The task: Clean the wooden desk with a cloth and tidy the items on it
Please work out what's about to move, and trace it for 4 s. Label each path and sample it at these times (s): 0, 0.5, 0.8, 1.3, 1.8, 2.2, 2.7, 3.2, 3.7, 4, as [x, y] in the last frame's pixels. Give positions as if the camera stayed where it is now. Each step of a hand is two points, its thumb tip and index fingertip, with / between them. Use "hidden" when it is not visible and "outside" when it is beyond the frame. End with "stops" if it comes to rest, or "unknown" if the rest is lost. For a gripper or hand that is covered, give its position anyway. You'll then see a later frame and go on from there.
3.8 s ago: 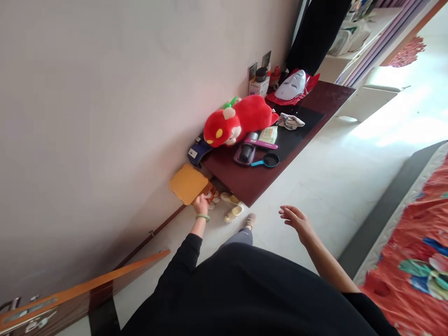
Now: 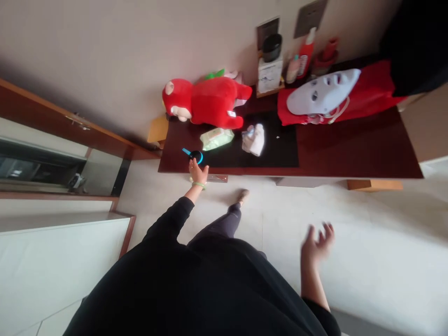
white and blue cleaning cloth: [253, 139] [248, 144] [266, 146] [238, 159] [217, 178] [198, 196] [287, 154] [222, 164] [229, 170] [229, 170]
small black pan with blue handle: [195, 156] [195, 156] [195, 156] [195, 156] [195, 156] [195, 156] [196, 159] [180, 152] [262, 110] [280, 112]
left hand: [208, 166]/[197, 157] [215, 151]/[208, 133] [219, 146]/[213, 132] [217, 157]/[209, 145] [219, 157]/[210, 143] [191, 166]/[186, 157] [190, 155]/[193, 155] [183, 159]/[183, 159] [250, 133]/[253, 123] [246, 132]/[242, 123]
right hand: [296, 205]/[305, 198] [243, 153]/[239, 151] [275, 147]/[271, 147] [241, 164]/[233, 164] unknown

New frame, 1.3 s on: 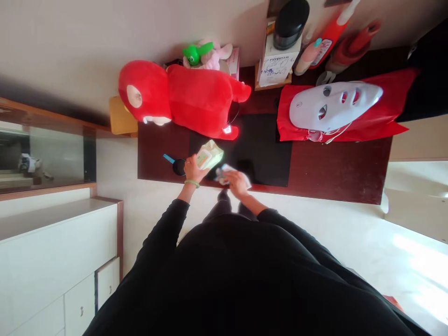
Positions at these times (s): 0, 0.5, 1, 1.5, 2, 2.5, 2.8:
white and blue cleaning cloth: [230, 175] [208, 195] [190, 212] [279, 170] [213, 177] [220, 183] [220, 183]
small black pan with blue handle: [178, 166] [178, 166] [178, 166] [182, 169] [163, 168] [262, 136] [280, 128]
left hand: [207, 169]/[196, 155] [209, 168]/[197, 151] [178, 180]/[171, 169] [174, 166]/[178, 165] [169, 178]/[168, 175] [246, 160]/[250, 147] [240, 152]/[236, 139]

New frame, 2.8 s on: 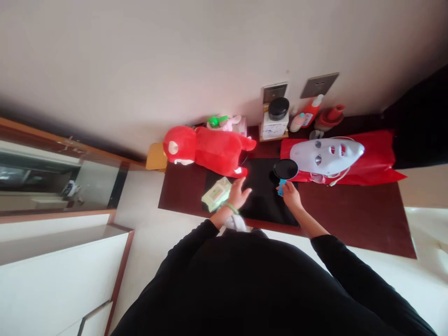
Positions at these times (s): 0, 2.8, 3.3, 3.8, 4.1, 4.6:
white and blue cleaning cloth: [234, 222] [234, 222] [233, 213] stops
red plush toy: [209, 150] [129, 178] [152, 154] [155, 155] [142, 158] [148, 145]
left hand: [251, 189]/[247, 177] [112, 181]/[120, 178] [138, 151]/[150, 152] [148, 153]/[150, 155] [132, 161]/[132, 158] [136, 160]/[139, 152]
right hand: [279, 180]/[280, 186] [228, 209]/[241, 204] [219, 206]/[237, 205] [220, 207]/[236, 206] [218, 207]/[235, 205] [145, 193]/[171, 170]

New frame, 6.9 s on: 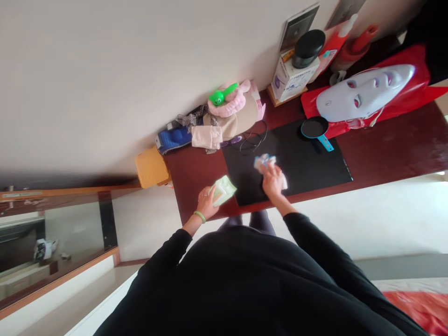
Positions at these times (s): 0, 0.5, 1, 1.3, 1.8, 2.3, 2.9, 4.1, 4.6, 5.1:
white and blue cleaning cloth: [268, 168] [285, 147] [283, 148] [283, 148] [284, 148] [283, 148] [289, 156] stops
dark-framed eyeglasses: [234, 141] [234, 141] [238, 142] [242, 146] [236, 154] [243, 165] [260, 149] [319, 2] [312, 14] [309, 19]
left hand: [216, 205]/[217, 185] [250, 155]/[253, 142] [231, 150]/[231, 149] [233, 153]/[235, 152] [223, 156]/[224, 155] [230, 163]/[233, 163] [257, 139]/[260, 143] [302, 34]/[300, 36] [286, 38]/[289, 36] [283, 39]/[285, 41]
right hand: [268, 175]/[262, 166] [278, 157]/[281, 144] [277, 158]/[280, 146] [277, 158]/[279, 147] [278, 157]/[279, 146] [278, 158]/[279, 147] [259, 142]/[260, 145] [312, 25]/[317, 23] [314, 20]/[323, 16] unknown

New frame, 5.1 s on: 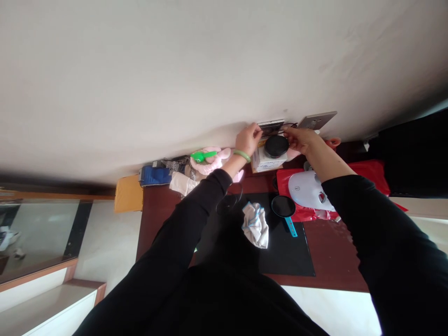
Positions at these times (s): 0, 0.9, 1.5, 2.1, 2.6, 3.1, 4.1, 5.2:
pink bunny headband with green toy: [207, 161] [207, 161] [209, 165] [165, 170] [165, 219] [169, 228] stops
beige cap: [200, 177] [200, 177] [200, 177] [188, 188] [201, 229] [188, 236] [49, 259] [64, 239]
gray patterned scarf: [178, 166] [178, 166] [178, 166] [178, 166] [178, 166] [178, 166] [176, 171] [101, 150]
left hand: [260, 131]/[261, 134] [225, 166]/[230, 163] [212, 171]/[209, 160] [161, 170]/[160, 170] [170, 223]/[176, 214] unknown

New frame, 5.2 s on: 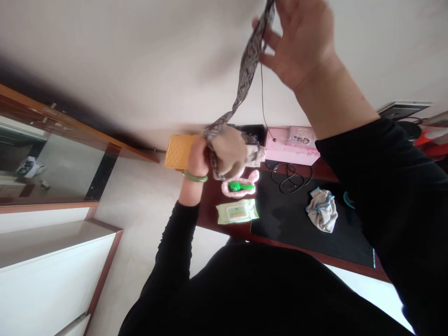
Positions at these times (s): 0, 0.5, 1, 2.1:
beige cap: [227, 152] [163, 199] [102, 242] [40, 187]
gray patterned scarf: [245, 75] [181, 180] [137, 251] [60, 200]
pale pink fabric face mask: [255, 156] [247, 157] [243, 158] hidden
right hand: [294, 4]/outside [253, 149]/[256, 148] [247, 163]/[245, 161] outside/[17, 168]

